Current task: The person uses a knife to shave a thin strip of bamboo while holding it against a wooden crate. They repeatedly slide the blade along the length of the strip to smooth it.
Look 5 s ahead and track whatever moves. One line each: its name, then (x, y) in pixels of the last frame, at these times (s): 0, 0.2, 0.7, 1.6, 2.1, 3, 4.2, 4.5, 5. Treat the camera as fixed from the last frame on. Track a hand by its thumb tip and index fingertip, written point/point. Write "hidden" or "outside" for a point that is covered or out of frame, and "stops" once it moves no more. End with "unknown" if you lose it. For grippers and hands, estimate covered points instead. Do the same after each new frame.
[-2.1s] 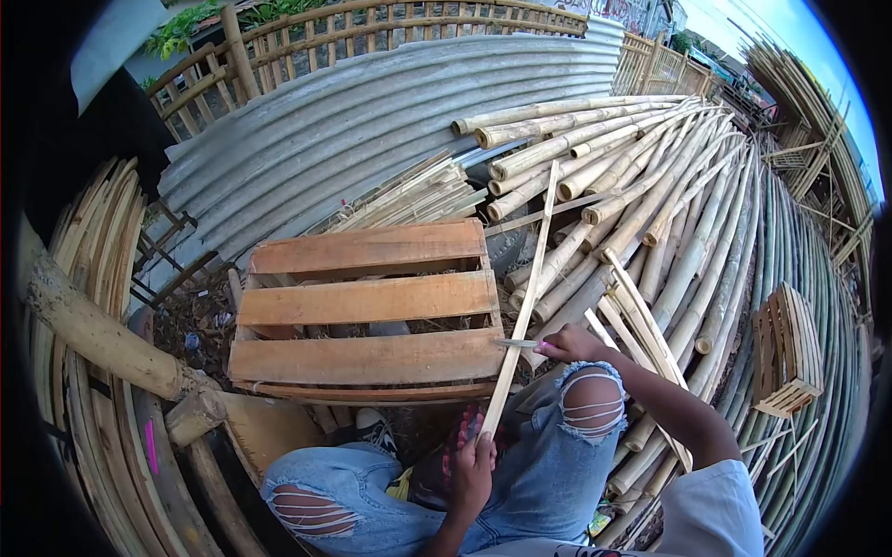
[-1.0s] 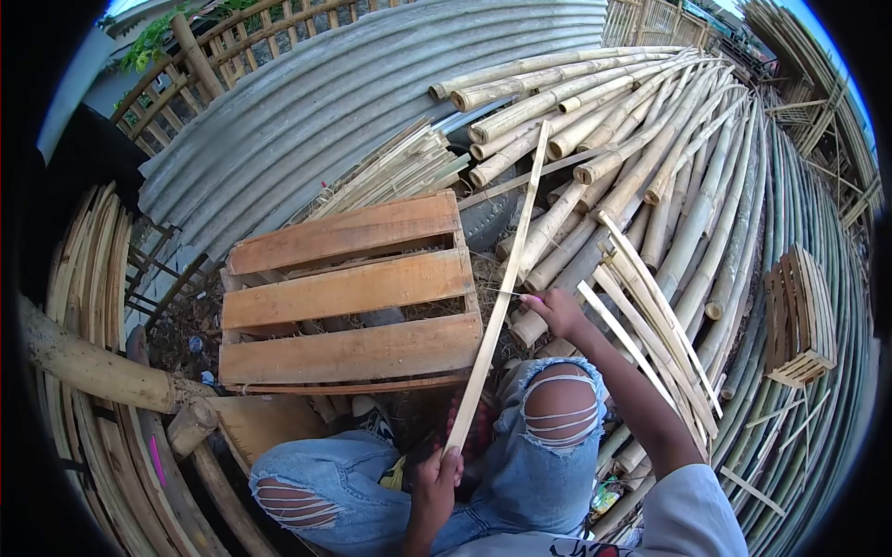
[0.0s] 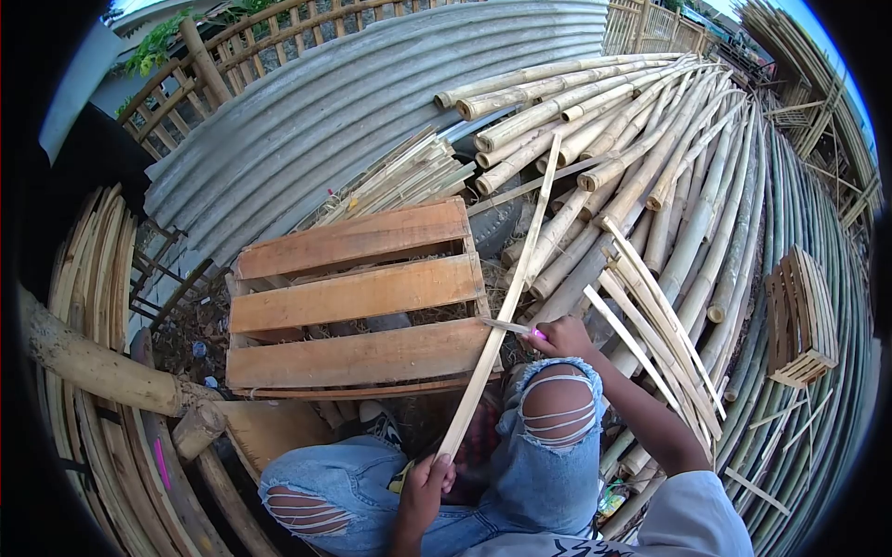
knife with pink handle: (528, 331) (529, 322) (544, 289) (545, 278) (532, 284) (524, 301) (596, 287) (563, 286) (561, 276)
right hand: (524, 337)/(544, 341) (528, 328)/(550, 335) (538, 297)/(558, 311) (537, 288)/(554, 305) (532, 289)/(548, 308) (526, 298)/(543, 314) (565, 305)/(560, 297) (557, 296)/(552, 318) (551, 285)/(558, 298)

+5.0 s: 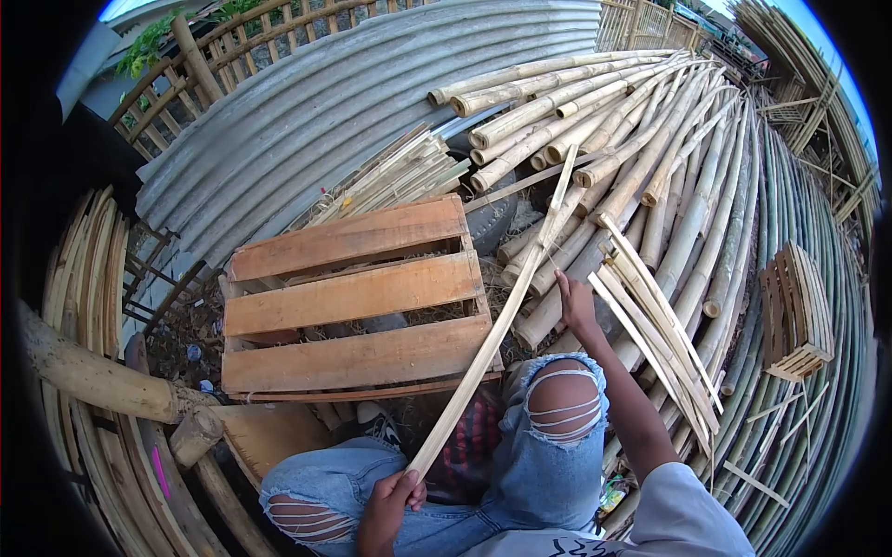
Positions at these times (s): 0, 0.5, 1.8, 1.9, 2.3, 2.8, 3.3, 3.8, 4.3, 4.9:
knife with pink handle: (559, 273) (556, 256) (557, 278) (540, 275) (508, 278) (487, 295) (499, 282) (498, 282) (528, 256) (511, 247)
long thin bamboo strip: (517, 297) (522, 288) (468, 288) (471, 284) (472, 275) (475, 279) (475, 274) (479, 273) (480, 271) (460, 272)
left hand: (415, 473)/(421, 493) (419, 473)/(425, 496) (408, 371)/(410, 334) (413, 371)/(411, 333) (431, 355)/(436, 322) (438, 343)/(444, 309) (428, 339)/(442, 309) stops
right hand: (550, 282)/(556, 294) (555, 263)/(561, 268) (556, 275)/(563, 300) (537, 280)/(549, 293) (507, 286)/(523, 298) (490, 302)/(510, 313) (508, 275)/(528, 296) (499, 282)/(525, 299) (533, 258)/(549, 273) (510, 254)/(530, 264)

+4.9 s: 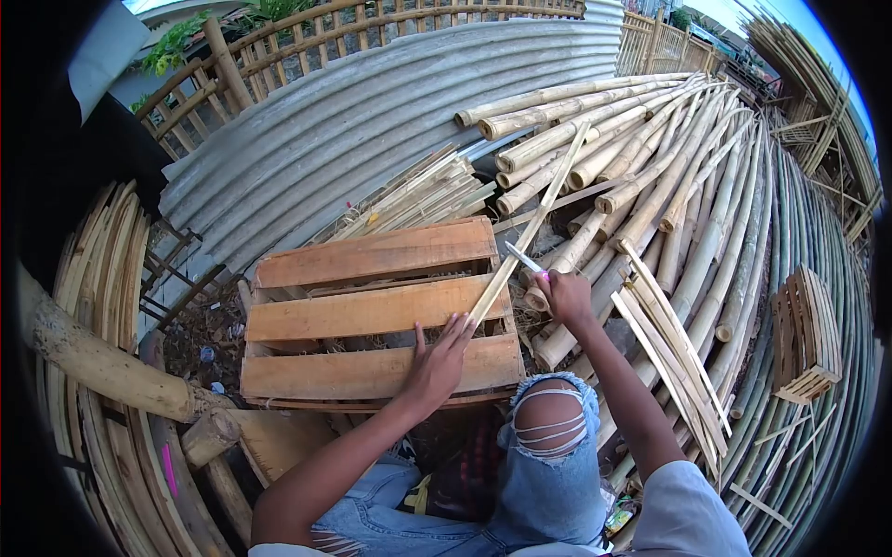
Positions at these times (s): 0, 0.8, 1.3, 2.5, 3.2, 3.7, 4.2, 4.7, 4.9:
knife with pink handle: (537, 270) (587, 249) (581, 249) (554, 270) (527, 297) (538, 296) (527, 314) (570, 262) (511, 306)
long thin bamboo strip: (491, 292) (516, 295) (516, 290) (517, 291) (516, 291) (513, 290) (512, 304) (517, 295) (520, 295)
left hand: (459, 352)/(469, 322) (459, 349)/(477, 327) (457, 352)/(477, 327) (458, 351)/(477, 327) (460, 352)/(474, 329) (465, 353)/(474, 331) (478, 353)/(476, 328) stops
right hand: (536, 277)/(554, 287) (577, 260)/(584, 274) (576, 254)/(593, 277) (549, 281)/(569, 299) (534, 299)/(550, 314) (540, 296)/(556, 316) (526, 317)/(545, 339) (559, 269)/(578, 293) (519, 304)/(545, 323)

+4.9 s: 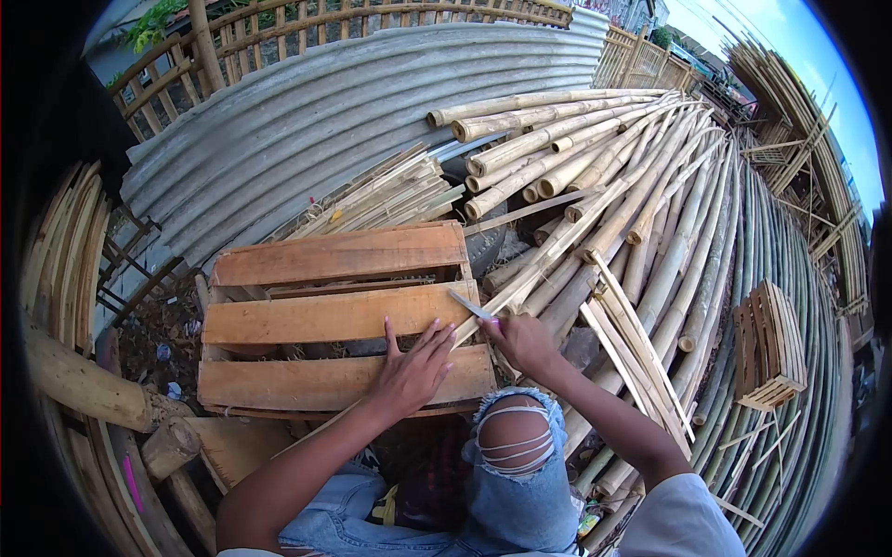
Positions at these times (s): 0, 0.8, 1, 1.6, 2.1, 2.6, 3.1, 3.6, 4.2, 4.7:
knife with pink handle: (482, 315) (531, 281) (502, 317) (547, 266) (537, 280) (529, 288) (503, 313) (485, 321) (477, 321) (541, 325)
right hand: (491, 314)/(516, 333) (534, 284)/(543, 311) (507, 316)/(522, 329) (543, 269)/(553, 296) (531, 286)/(540, 305) (520, 297)/(528, 318) (509, 312)/(524, 328) (485, 323)/(497, 355) (481, 330)/(487, 340) (524, 324)/(510, 332)

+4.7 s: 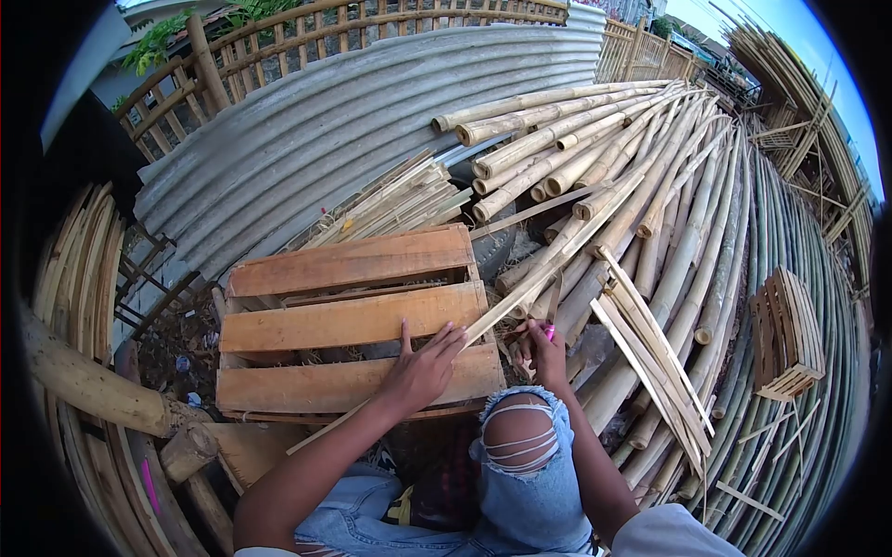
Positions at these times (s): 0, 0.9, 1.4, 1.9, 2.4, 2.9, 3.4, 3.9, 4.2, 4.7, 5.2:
knife with pink handle: (549, 323) hidden hidden (497, 311) (503, 327) (526, 292) (556, 269) (553, 263) (549, 271) (560, 261) (560, 263)
long thin bamboo strip: (499, 309) (477, 330) (559, 268) (493, 305) (493, 311) (492, 305) stops
left hand: (447, 361)/(462, 336) (450, 361)/(462, 337) (443, 366)/(448, 354) (447, 358)/(458, 332) stops
right hand: (531, 322)/(518, 331) (406, 204)/(408, 199) (367, 212)/(367, 205) (503, 310)/(522, 326) (508, 325)/(526, 335) (523, 301)/(535, 315) (549, 275)/(556, 296) (550, 269)/(562, 291) (541, 281)/(554, 301) (555, 265)/(566, 288) (555, 272)/(568, 293)

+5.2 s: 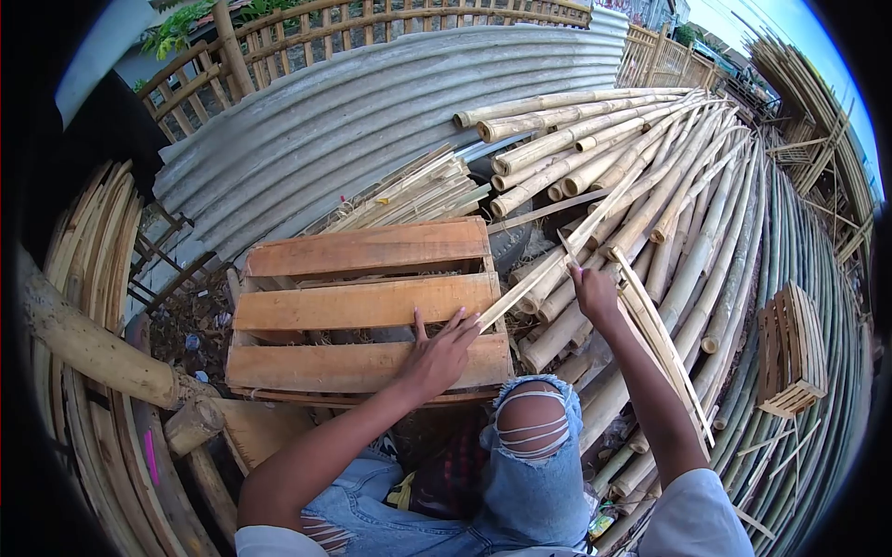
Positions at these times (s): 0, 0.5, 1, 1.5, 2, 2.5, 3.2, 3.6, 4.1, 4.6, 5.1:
knife with pink handle: (573, 260) (574, 257) (580, 314) (564, 348) (563, 266) (546, 256) (524, 302) (517, 310) (512, 306) (503, 304) (507, 291)
right hand: (567, 269)/(579, 290) (572, 261)/(584, 284) (558, 333)/(568, 334) (560, 361)/(552, 370) (569, 293)/(560, 292) (548, 272)/(550, 273) (532, 298)/(547, 310) (521, 311)/(540, 324) (519, 306)/(535, 320) (502, 309)/(517, 319) (517, 298)/(526, 301)

